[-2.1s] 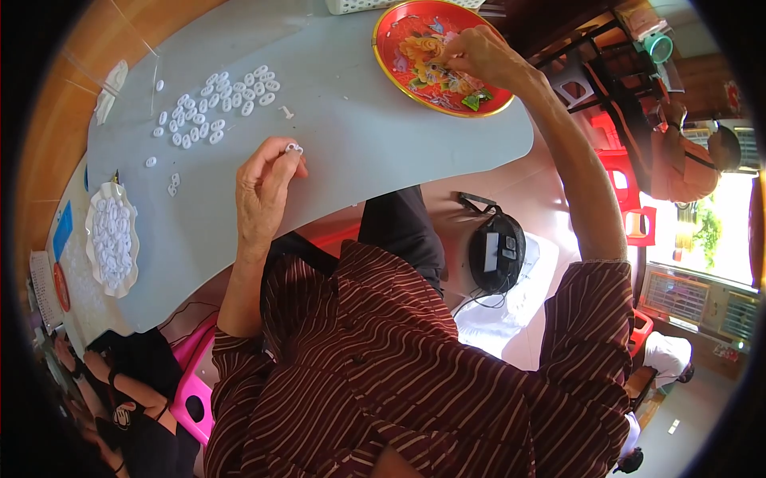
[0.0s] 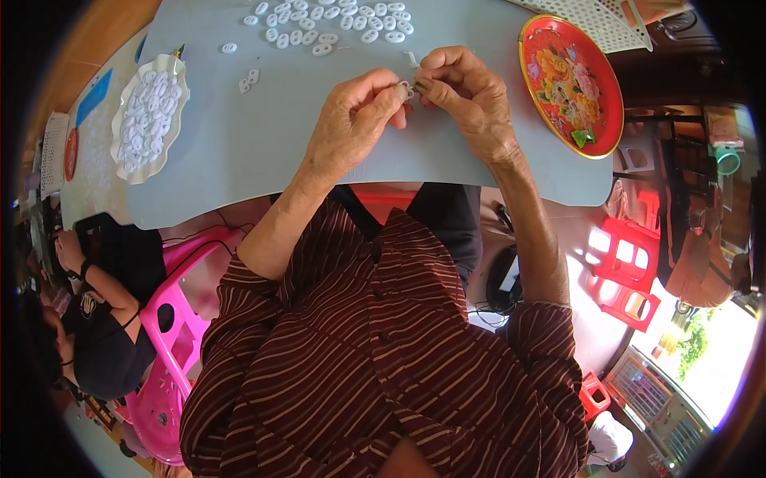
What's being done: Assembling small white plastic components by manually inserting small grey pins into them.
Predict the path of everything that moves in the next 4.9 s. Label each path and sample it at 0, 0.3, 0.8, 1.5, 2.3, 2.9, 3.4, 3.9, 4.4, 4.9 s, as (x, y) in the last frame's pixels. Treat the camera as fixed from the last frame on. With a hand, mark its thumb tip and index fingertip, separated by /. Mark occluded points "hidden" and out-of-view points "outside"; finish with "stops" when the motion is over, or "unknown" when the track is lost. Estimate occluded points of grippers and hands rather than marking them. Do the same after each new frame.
white oval plastic shell: (322, 49) (322, 49) (322, 49) (322, 49) (345, 55) (361, 60) (397, 76) (398, 58) (411, 69) (407, 69)
left hand: (404, 89)/(404, 102) (405, 90)/(403, 106) (408, 95)/(404, 113) (406, 98)/(409, 108) (318, 46)/(316, 36) (355, 70)/(362, 61) (393, 72)/(398, 69) (395, 55)/(400, 50) (407, 61)/(404, 59) (400, 60)/(393, 77)
right hand: (422, 85)/(423, 67) (423, 89)/(423, 70) (419, 86)/(418, 87) (416, 82)/(412, 87) (417, 80)/(416, 84) (413, 80)/(411, 80) (417, 77)/(413, 75) (413, 84)/(413, 68) (414, 85)/(416, 59) (405, 90)/(409, 62)

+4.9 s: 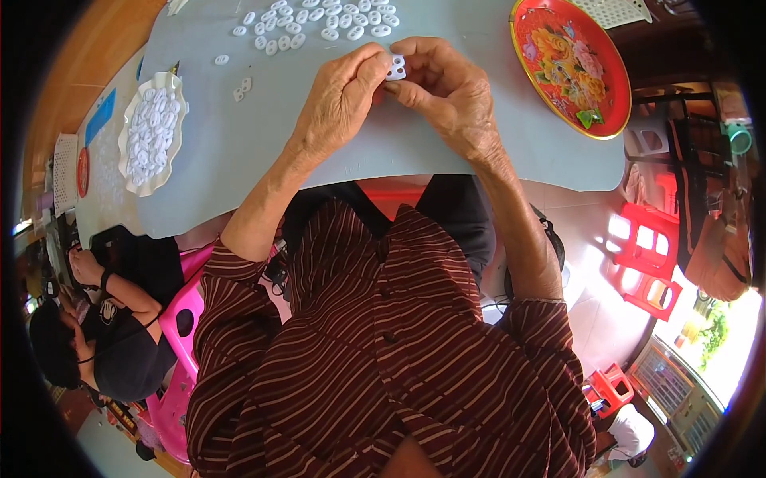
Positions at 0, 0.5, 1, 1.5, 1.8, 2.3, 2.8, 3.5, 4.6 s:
white oval plastic shell: (396, 62) (397, 70) (401, 81) (405, 63) hidden hidden hidden hidden hidden
small white two-hole plastic insert: (247, 84) (247, 84) (247, 84) (247, 84) (247, 84) (247, 84) (266, 87) (325, 93) (351, 116)
left hand: (386, 53)/(383, 72) (387, 61)/(376, 80) (389, 67)/(384, 84) (396, 61)/(389, 82) (363, 64)/(371, 101) (310, 100)/(337, 128) (302, 104)/(332, 130) (313, 90)/(335, 102) (345, 117)/(349, 120)
right hand: (395, 83)/(396, 54) (391, 86)/(398, 65) (394, 89)/(408, 77) (405, 73)/(407, 62) outside (341, 25)/(326, 13) (279, 80)/(277, 77) (344, 93)/(340, 86) (564, 58)/(565, 53)

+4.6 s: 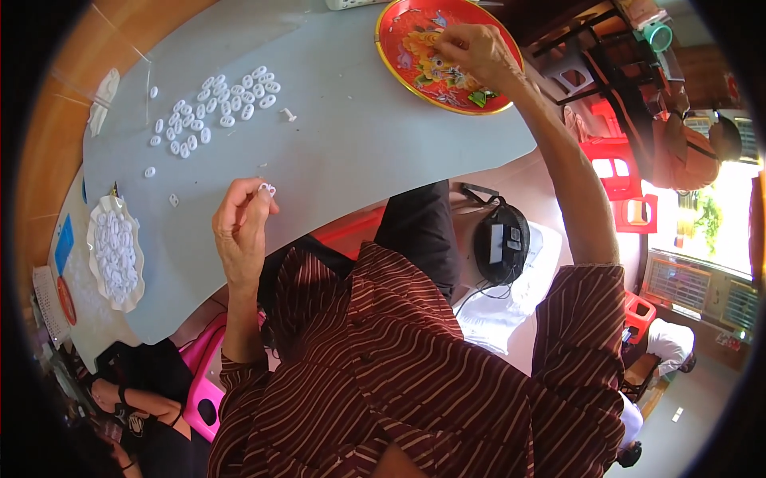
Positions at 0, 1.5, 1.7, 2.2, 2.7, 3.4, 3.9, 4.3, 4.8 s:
small white two-hole plastic insert: (267, 189) (268, 169) (269, 168) (275, 168) (273, 171) (270, 168) (282, 156) (282, 158) (278, 173)
white oval plastic shell: (150, 172) (150, 172) (150, 172) (150, 172) (150, 172) (150, 172) (150, 172) (168, 168) (199, 161)
left hand: (263, 191)/(267, 192) (266, 171)/(275, 171) (268, 169)/(276, 171) (274, 167)/(280, 172) (279, 172)/(282, 175) (272, 173)/(278, 171) (208, 187)/(206, 180) (152, 170)/(151, 153) (151, 172)/(150, 164)
right hand: (444, 47)/(444, 42) (281, 146)/(272, 135) (277, 150)/(269, 135) (280, 153)/(272, 138) (275, 163)/(286, 164) (274, 160)/(283, 165) (288, 151)/(293, 151) (288, 153)/(289, 150) (285, 175)/(281, 169)

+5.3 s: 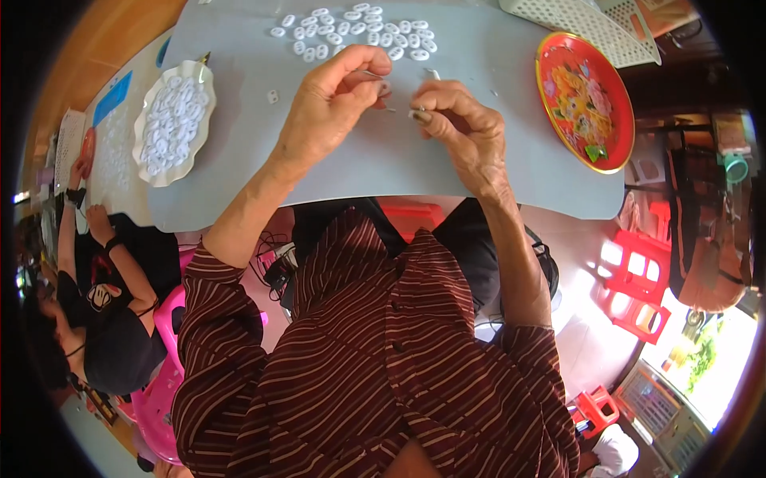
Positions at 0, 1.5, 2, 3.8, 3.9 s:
white oval plastic shell: (383, 88) (422, 96) (419, 93) hidden hidden
left hand: (375, 88)/(388, 67) (413, 95)/(399, 109) (403, 87)/(391, 102) (387, 133)/(383, 141) (383, 138)/(380, 145)
right hand: (417, 117)/(412, 108) (424, 109)/(430, 85) (413, 115)/(422, 85) outside outside

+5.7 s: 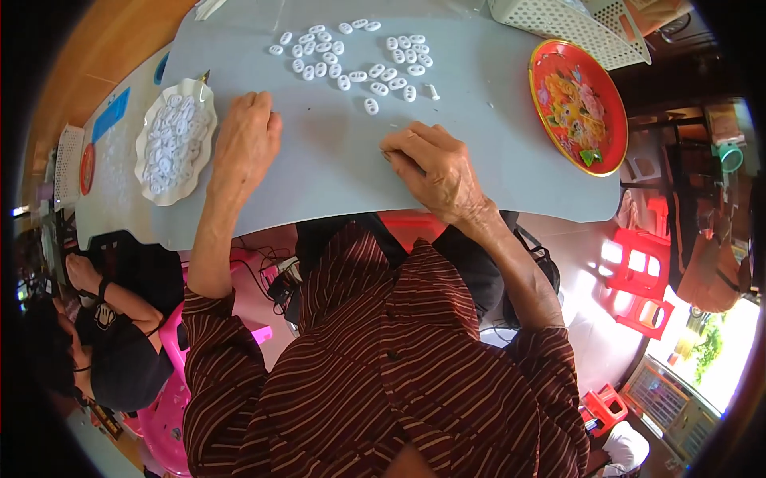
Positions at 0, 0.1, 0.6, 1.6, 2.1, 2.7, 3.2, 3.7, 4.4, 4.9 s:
small white two-hole plastic insert: hidden hidden (374, 123) (425, 159) (420, 147) (419, 133) (418, 136) (422, 145) (421, 135) (423, 137)
left hand: (270, 119)/(263, 114) (271, 120)/(265, 115) (368, 120)/(371, 117) (420, 148)/(424, 155) (410, 135)/(415, 142) (411, 132)/(418, 133) (411, 138)/(411, 139) (418, 146)/(416, 144) stops
right hand: (397, 156)/(395, 150) (398, 157)/(394, 149) (407, 141)/(405, 130) (572, 94)/(571, 92) (533, 81)/(532, 76) (428, 123)/(425, 115) (428, 127)/(427, 112) (419, 135)/(425, 136) (424, 131)/(430, 137) (426, 132)/(427, 135)

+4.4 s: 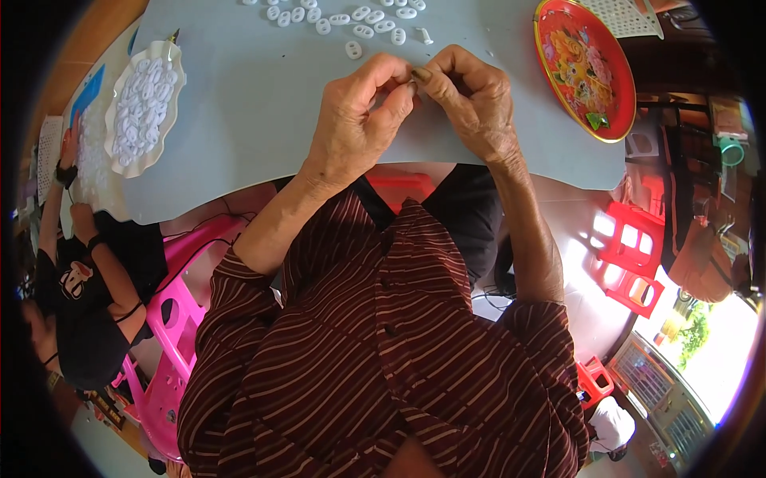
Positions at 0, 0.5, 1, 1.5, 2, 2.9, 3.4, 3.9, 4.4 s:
small white two-hole plastic insert: (414, 79) (416, 82) (418, 69) (423, 61) (437, 57) (441, 57) (429, 59) (432, 64) (429, 68)
white oval plastic shell: (353, 49) (353, 49) (384, 44) (411, 42) (419, 35) (438, 45) (427, 46) (431, 55) (430, 57)
left hand: (412, 89)/(410, 86) (411, 88)/(409, 86) (384, 34)/(397, 20) (385, 36)/(412, 27) (403, 35)/(414, 25) (437, 32)/(417, 47) (421, 35)/(411, 49) (424, 46)/(412, 57) (425, 52)/(411, 62)
right hand: (417, 74)/(423, 82) (419, 76)/(420, 80) (422, 68)/(424, 71) (426, 67)/(423, 66) (444, 54)/(440, 57) (445, 58)/(447, 38) (425, 70)/(436, 35) (422, 73)/(434, 45) (414, 77)/(431, 49)

